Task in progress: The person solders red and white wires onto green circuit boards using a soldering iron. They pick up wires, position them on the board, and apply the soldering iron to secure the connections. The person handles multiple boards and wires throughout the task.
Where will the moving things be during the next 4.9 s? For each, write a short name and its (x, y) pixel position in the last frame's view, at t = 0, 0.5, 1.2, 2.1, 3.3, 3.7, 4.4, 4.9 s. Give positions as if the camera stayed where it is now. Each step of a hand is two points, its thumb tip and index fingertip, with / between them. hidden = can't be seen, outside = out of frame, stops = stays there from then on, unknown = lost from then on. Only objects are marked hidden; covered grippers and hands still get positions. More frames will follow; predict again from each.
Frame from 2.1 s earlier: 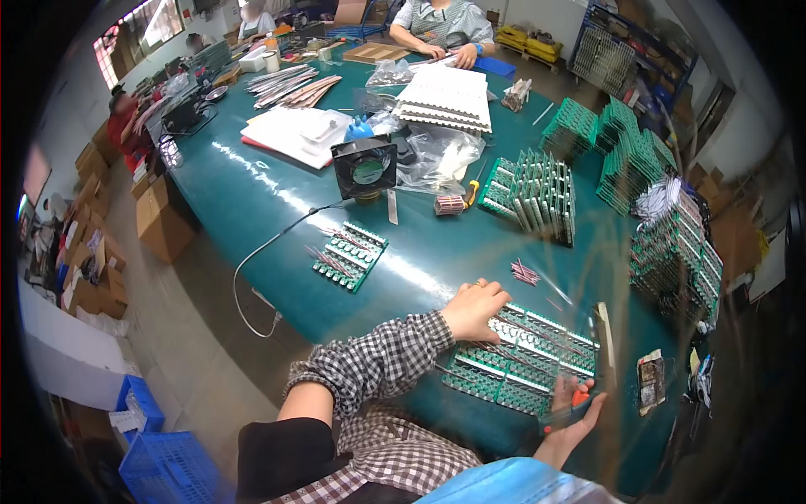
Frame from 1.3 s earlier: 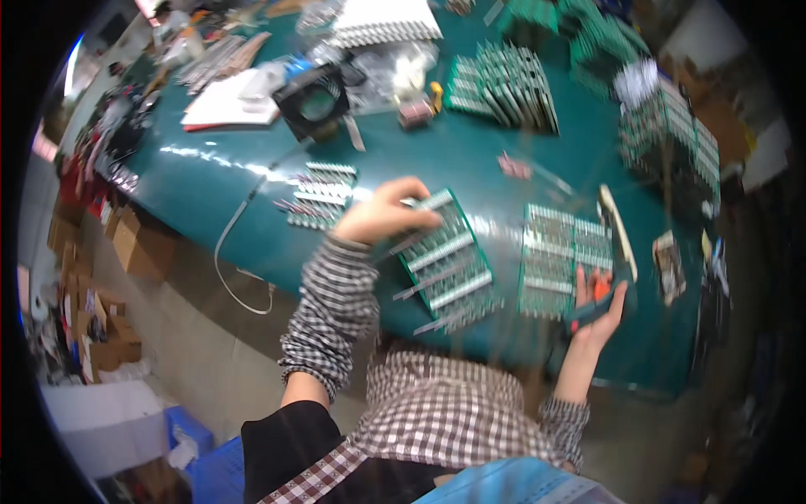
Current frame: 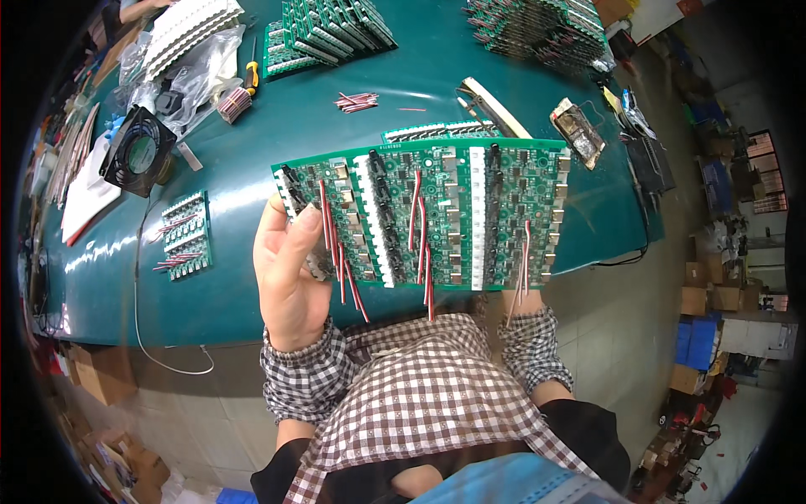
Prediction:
green circuit board panel with wires: (426, 214) (425, 215) (429, 219) (425, 225) (429, 229) (427, 230) (321, 238) (354, 217)
teal soldering gun with orange trigger: (489, 111) (491, 112) (492, 118) (511, 140) (519, 150) (515, 152) (524, 178) (525, 180)
left hand: (309, 212)/(309, 182) (314, 209)/(317, 187) (323, 208)/(326, 189) (324, 211)/(335, 186) (332, 210)/(341, 186) (328, 209)/(338, 186) (297, 186)/(289, 179) (350, 164)/(340, 151)

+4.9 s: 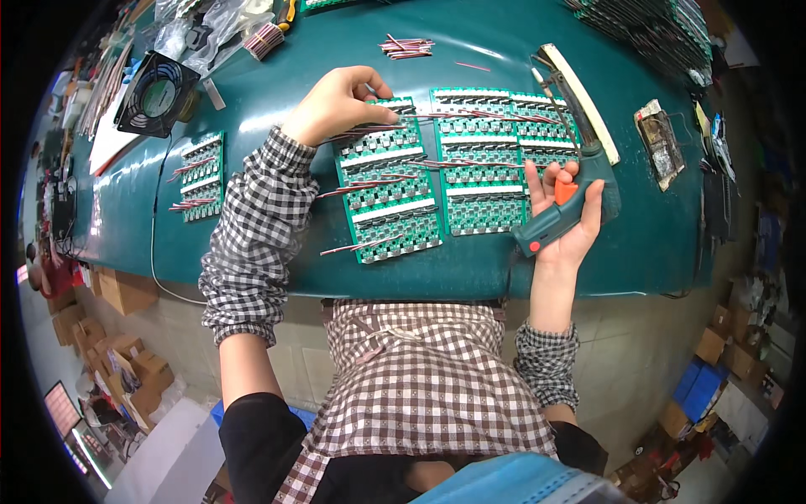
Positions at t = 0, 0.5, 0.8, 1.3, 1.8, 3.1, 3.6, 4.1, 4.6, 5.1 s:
green circuit board panel with wires: (387, 180) (397, 174) (393, 176) (398, 168) (409, 167) stops
left hand: (391, 118)/(383, 101) (408, 104)/(400, 87) (397, 105)/(389, 84) (384, 178)/(346, 124) (320, 487)/(311, 487) unknown

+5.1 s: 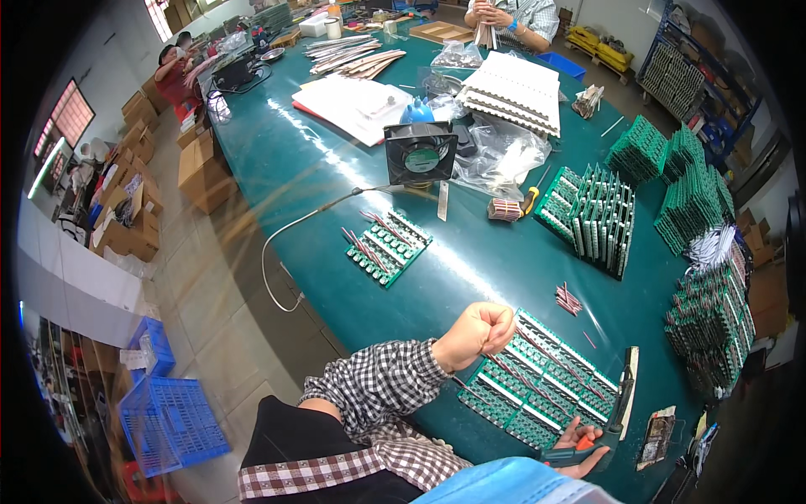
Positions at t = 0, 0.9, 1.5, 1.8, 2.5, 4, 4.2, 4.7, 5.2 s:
teal soldering gun with orange trigger: (604, 438) (603, 440) (599, 445) (599, 446) (602, 451) (569, 464) (586, 467) (601, 489) (601, 492)
left hand: (507, 336)/(488, 335) (507, 336)/(485, 336) (504, 336)/(481, 338) (503, 349)/(481, 348) (506, 356)/(488, 352) (549, 364)/(551, 368) (542, 360)/(546, 361) (522, 345)/(527, 337) (518, 347)/(521, 339)
right hand: (606, 447)/(598, 434) (606, 446)/(596, 434) (603, 450)/(593, 436) (603, 448)/(594, 435) (605, 457)/(595, 437) (558, 469)/(554, 445) (584, 468)/(577, 448) (608, 489)/(603, 474) (605, 495)/(602, 480)

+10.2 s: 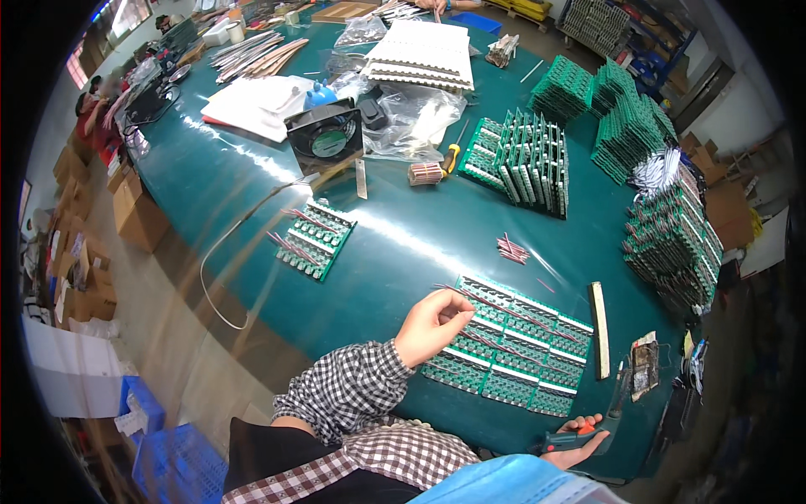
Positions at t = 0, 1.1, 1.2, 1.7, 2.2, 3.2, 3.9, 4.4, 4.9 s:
left hand: (469, 316)/(470, 310) (468, 318)/(468, 312) (468, 317)/(468, 312) (467, 317)/(466, 313) (467, 317)/(466, 313) (451, 312)/(453, 303) (498, 248)/(505, 242) (503, 246)/(505, 241) (507, 244)/(508, 239)

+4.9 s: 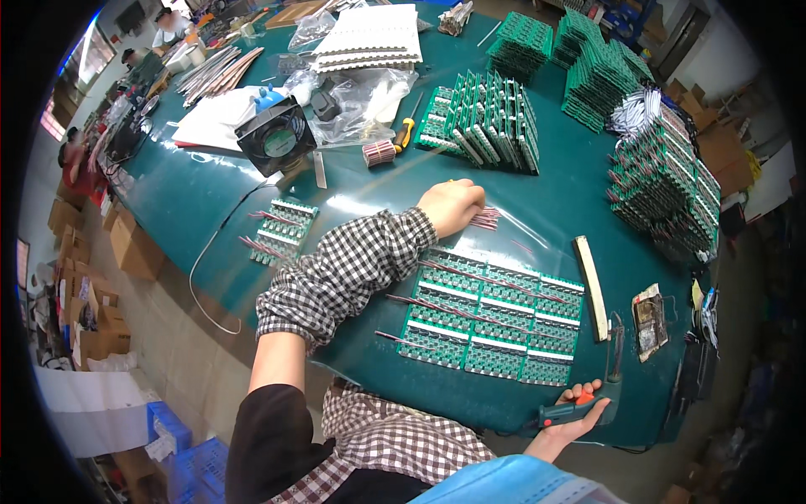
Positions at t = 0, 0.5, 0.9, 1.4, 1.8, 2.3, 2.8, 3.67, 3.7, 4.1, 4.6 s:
short red and white wire: hidden hidden hidden (465, 217) (462, 205) (460, 211) (460, 215) (459, 212) (459, 212) (455, 202) (458, 210)
left hand: (476, 209)/(476, 204) (471, 202)/(471, 197) (467, 211)/(469, 197) (456, 215)/(450, 209) (455, 207)/(451, 203) (449, 213)/(447, 210) (450, 213)/(448, 210) (450, 213)/(444, 207) (449, 212)/(444, 207) (455, 207)/(453, 202) (463, 212)/(466, 209)

